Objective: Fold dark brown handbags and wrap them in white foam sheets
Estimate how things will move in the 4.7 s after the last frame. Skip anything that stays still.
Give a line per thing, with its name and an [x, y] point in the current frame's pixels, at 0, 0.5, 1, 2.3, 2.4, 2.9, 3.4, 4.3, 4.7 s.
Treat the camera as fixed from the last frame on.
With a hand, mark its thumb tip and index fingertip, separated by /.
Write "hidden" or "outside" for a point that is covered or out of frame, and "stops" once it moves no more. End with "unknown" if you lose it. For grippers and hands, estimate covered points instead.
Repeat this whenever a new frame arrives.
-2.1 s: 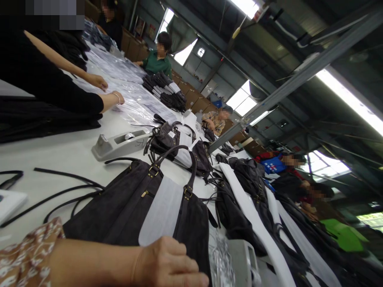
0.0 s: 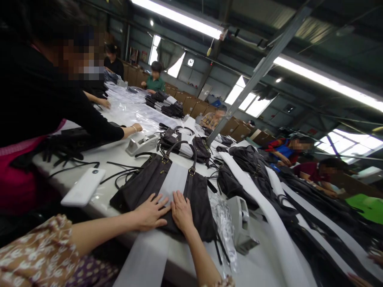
white foam sheet: [168, 203] [160, 225] [170, 204] [168, 200] [168, 201] [171, 200] stops
left hand: [165, 224]/[172, 207] [164, 225]/[170, 210] [165, 202]/[166, 206] [164, 190]/[162, 192] [164, 190]/[165, 187] [179, 217]/[178, 198] stops
right hand: [173, 203]/[173, 193] [151, 269]/[146, 256] [176, 205]/[174, 209] [170, 199]/[169, 188] [170, 198]/[169, 188] [181, 197]/[180, 184] [262, 234]/[256, 241] unknown

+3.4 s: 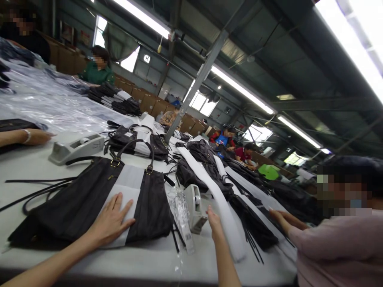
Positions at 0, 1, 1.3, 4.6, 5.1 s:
white foam sheet: [123, 201] [124, 201] [126, 201] [124, 201] [133, 189]

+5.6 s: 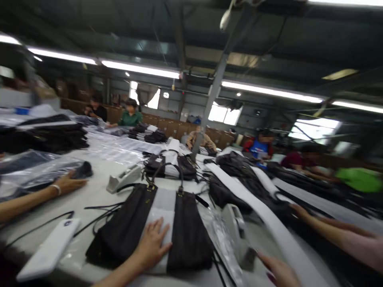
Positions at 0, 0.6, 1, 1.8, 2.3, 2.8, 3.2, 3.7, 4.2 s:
white foam sheet: [160, 226] [158, 227] [158, 227] [161, 225] [159, 223] [157, 218] [158, 213] [159, 212] [158, 218]
piece of clear tape: hidden hidden [247, 266] [243, 253] [166, 205] [159, 204] [161, 198] [158, 202] [159, 206]
left hand: [170, 244]/[169, 225] [167, 245]/[167, 228] [166, 245]/[167, 228] [168, 243]/[168, 226] [169, 240]/[169, 222] [168, 237]/[169, 219] [167, 239]/[170, 219] [167, 240]/[170, 218] [168, 225]/[168, 211]

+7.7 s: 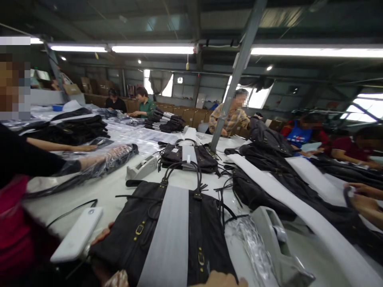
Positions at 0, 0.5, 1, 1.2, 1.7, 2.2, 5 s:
dark brown handbag bundle: hidden [170, 245] [162, 251] [164, 236] stops
white foam sheet: hidden [172, 241] [165, 250] [169, 234] stops

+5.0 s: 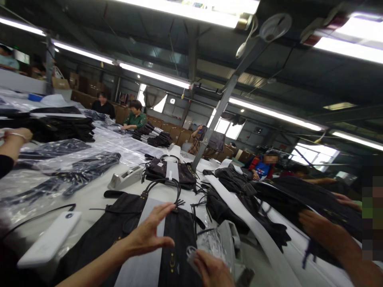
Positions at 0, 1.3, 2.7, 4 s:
dark brown handbag bundle: [141, 243] [141, 243] [141, 243] [142, 212]
white hang tag with string: [193, 257] [152, 233] [157, 238] [155, 210]
left hand: [171, 242]/[173, 207] [152, 224]/[146, 236] [144, 191]/[140, 196] [142, 190]/[148, 189]
right hand: [197, 257]/[192, 261] [152, 227]/[149, 232] [160, 208]/[157, 210] [144, 190]/[143, 193]

